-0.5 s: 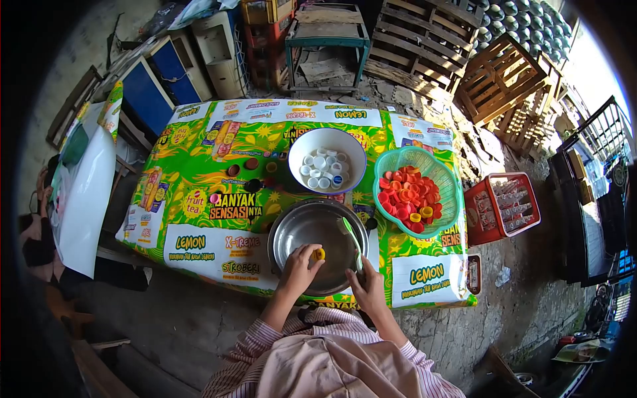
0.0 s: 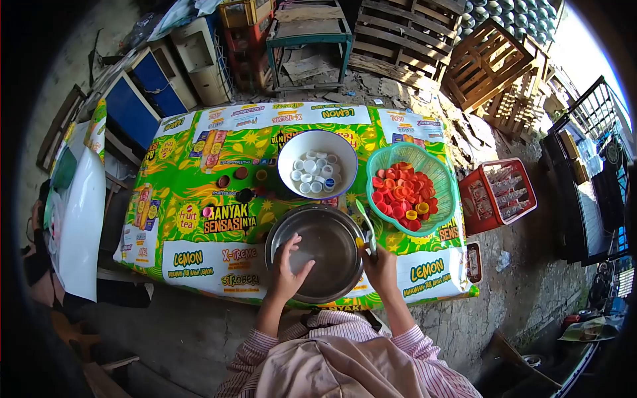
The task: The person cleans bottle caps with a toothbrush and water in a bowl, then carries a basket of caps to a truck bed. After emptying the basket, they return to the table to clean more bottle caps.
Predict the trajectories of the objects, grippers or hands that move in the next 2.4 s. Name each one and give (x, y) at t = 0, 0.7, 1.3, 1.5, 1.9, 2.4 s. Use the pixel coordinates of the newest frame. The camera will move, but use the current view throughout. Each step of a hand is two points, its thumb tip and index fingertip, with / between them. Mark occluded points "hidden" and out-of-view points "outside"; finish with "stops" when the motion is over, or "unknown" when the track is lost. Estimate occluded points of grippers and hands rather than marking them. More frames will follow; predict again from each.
green and white toothbrush: (369, 227) (428, 217) (419, 230) (421, 244) (432, 254) (346, 249)
yellow bottle cap: (360, 243) (398, 229) (427, 217) stops
red bottle cap: (261, 192) (288, 225) (311, 252) (312, 245) (314, 242) (325, 242)
left hand: (309, 261)/(296, 236) (260, 193)/(258, 191) (313, 259)/(306, 228) (315, 252)/(309, 222) (316, 244)/(316, 229) (316, 242)/(323, 242)
right hand: (366, 250)/(368, 251) (419, 240)/(430, 231) (410, 255)/(420, 245) (414, 266)/(423, 259) (423, 276)/(432, 267) (363, 283)/(361, 259)

